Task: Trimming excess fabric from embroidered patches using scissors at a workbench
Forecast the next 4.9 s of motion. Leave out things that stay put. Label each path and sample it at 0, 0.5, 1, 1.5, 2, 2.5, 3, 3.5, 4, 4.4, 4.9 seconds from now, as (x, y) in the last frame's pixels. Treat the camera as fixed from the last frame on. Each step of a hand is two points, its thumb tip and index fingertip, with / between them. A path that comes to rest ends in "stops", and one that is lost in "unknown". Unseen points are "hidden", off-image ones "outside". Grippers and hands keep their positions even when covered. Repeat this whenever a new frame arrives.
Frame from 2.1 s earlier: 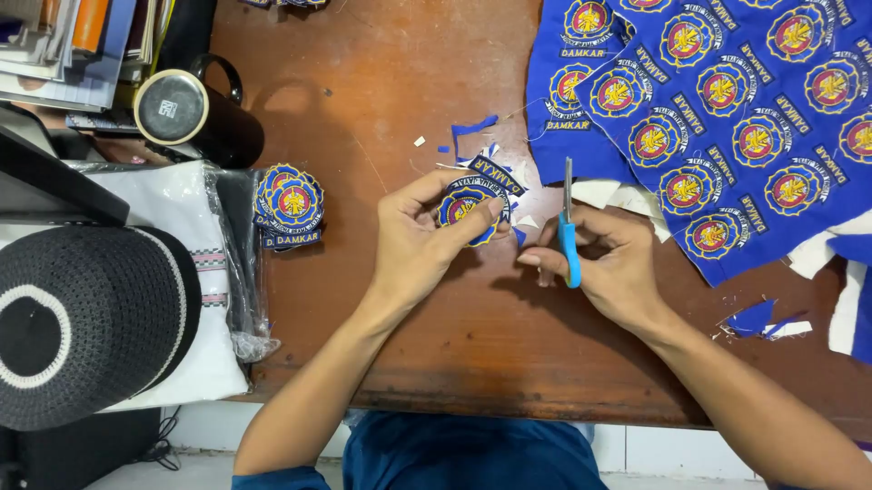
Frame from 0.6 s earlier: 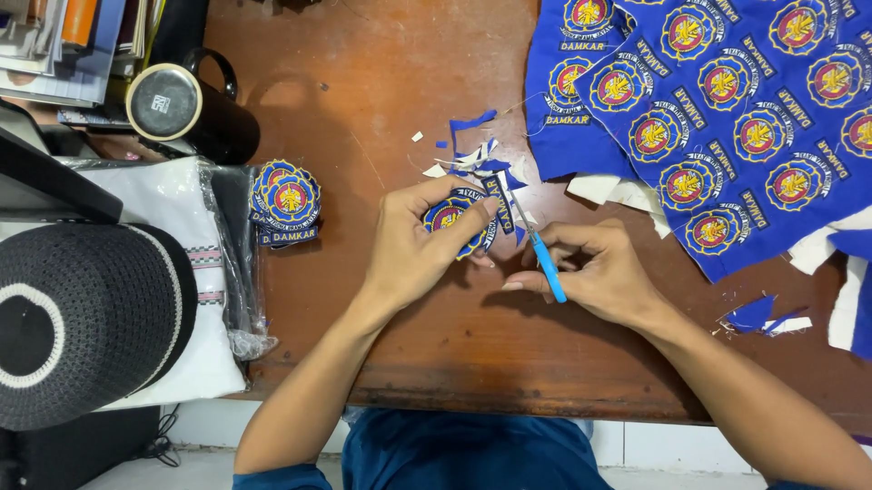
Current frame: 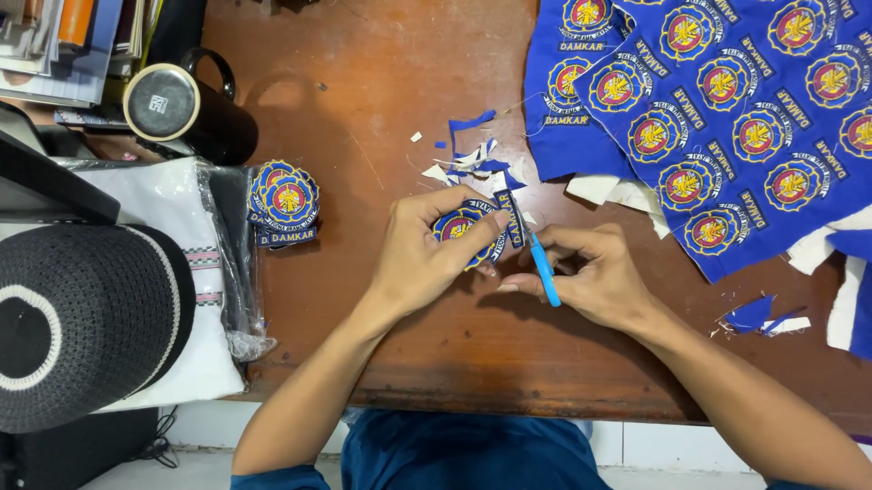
blue-handled scissors: (534, 244) (538, 239) (586, 205) (592, 217) (582, 220) (533, 252) (536, 251) (534, 252) stops
embroidered DAMKAR patch: (476, 230) (477, 231) (501, 202) (537, 225) (499, 228) (459, 196) stops
left hand: (501, 223)/(503, 225) (506, 217)/(501, 194) (523, 231)/(542, 217) (513, 225)/(485, 142) (536, 248)/(522, 233) (500, 211)/(480, 175) (493, 205)/(471, 171) stops
right hand: (500, 287)/(515, 271) (513, 285)/(521, 267) (556, 233)/(536, 225) (550, 251)/(561, 248) (542, 248)/(544, 237) (510, 305)/(522, 285) (516, 304)/(525, 283) (517, 308)/(526, 287) (516, 301)/(527, 283) stops

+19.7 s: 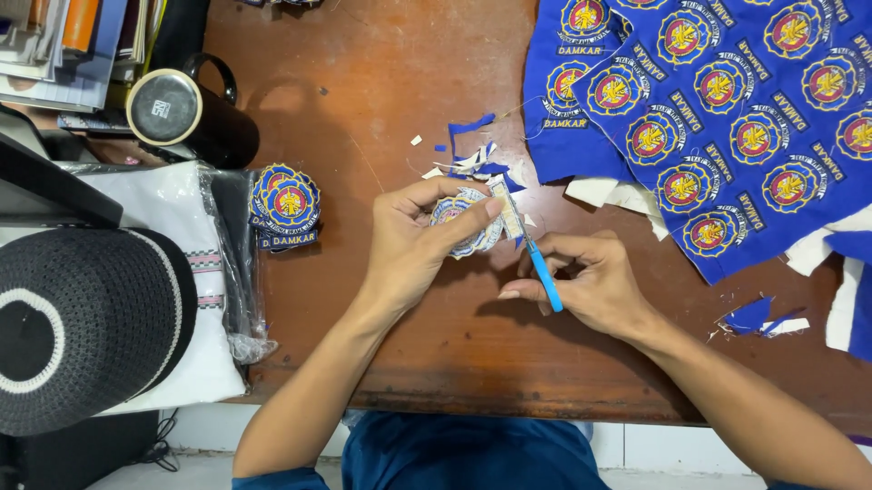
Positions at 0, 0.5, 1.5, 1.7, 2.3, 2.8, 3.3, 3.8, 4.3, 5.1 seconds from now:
left hand: (498, 205)/(487, 189) (499, 204)/(490, 188) (499, 205)/(493, 188) (503, 206)/(494, 190) (505, 209)/(498, 191) (505, 209)/(496, 191) (504, 208)/(496, 193) (509, 213)/(503, 197) stops

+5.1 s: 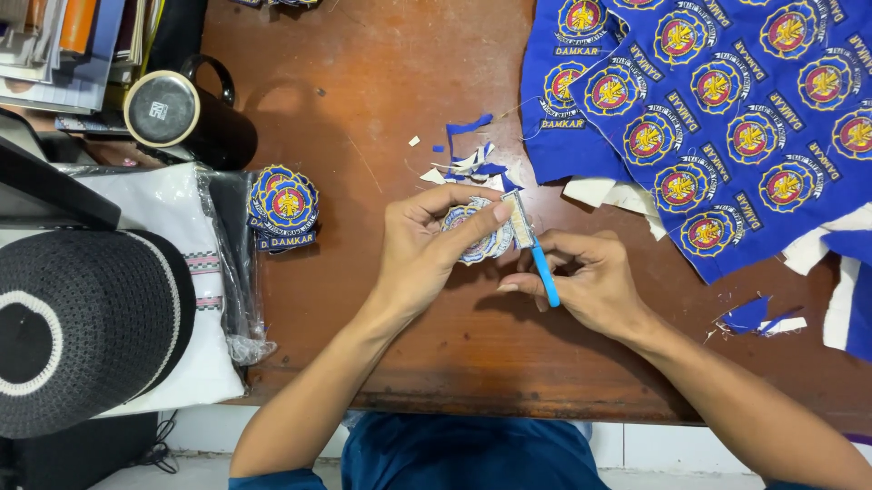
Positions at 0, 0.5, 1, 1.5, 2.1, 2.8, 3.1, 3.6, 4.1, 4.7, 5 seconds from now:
blue-handled scissors: (535, 245) (550, 235) (588, 213) (606, 210) (547, 231) (525, 247) stops
embroidered DAMKAR patch: (484, 229) (469, 225) (484, 220) (510, 206) (479, 174) (453, 180) stops
left hand: (507, 213)/(501, 194) (496, 209)/(490, 191) (514, 254)/(507, 185) (524, 218)/(490, 165) (496, 212)/(461, 146) (494, 205)/(476, 192) (495, 206)/(476, 190) (488, 210)/(471, 193) stops
right hand: (506, 284)/(519, 273) (512, 270)/(525, 257) (532, 235)/(548, 215) (556, 216)/(579, 204) (508, 271)/(522, 249) (501, 300)/(512, 278) (502, 297)/(512, 278) (499, 296)/(511, 281) (497, 295)/(510, 282) (500, 290)/(512, 282) (499, 299)/(511, 284)

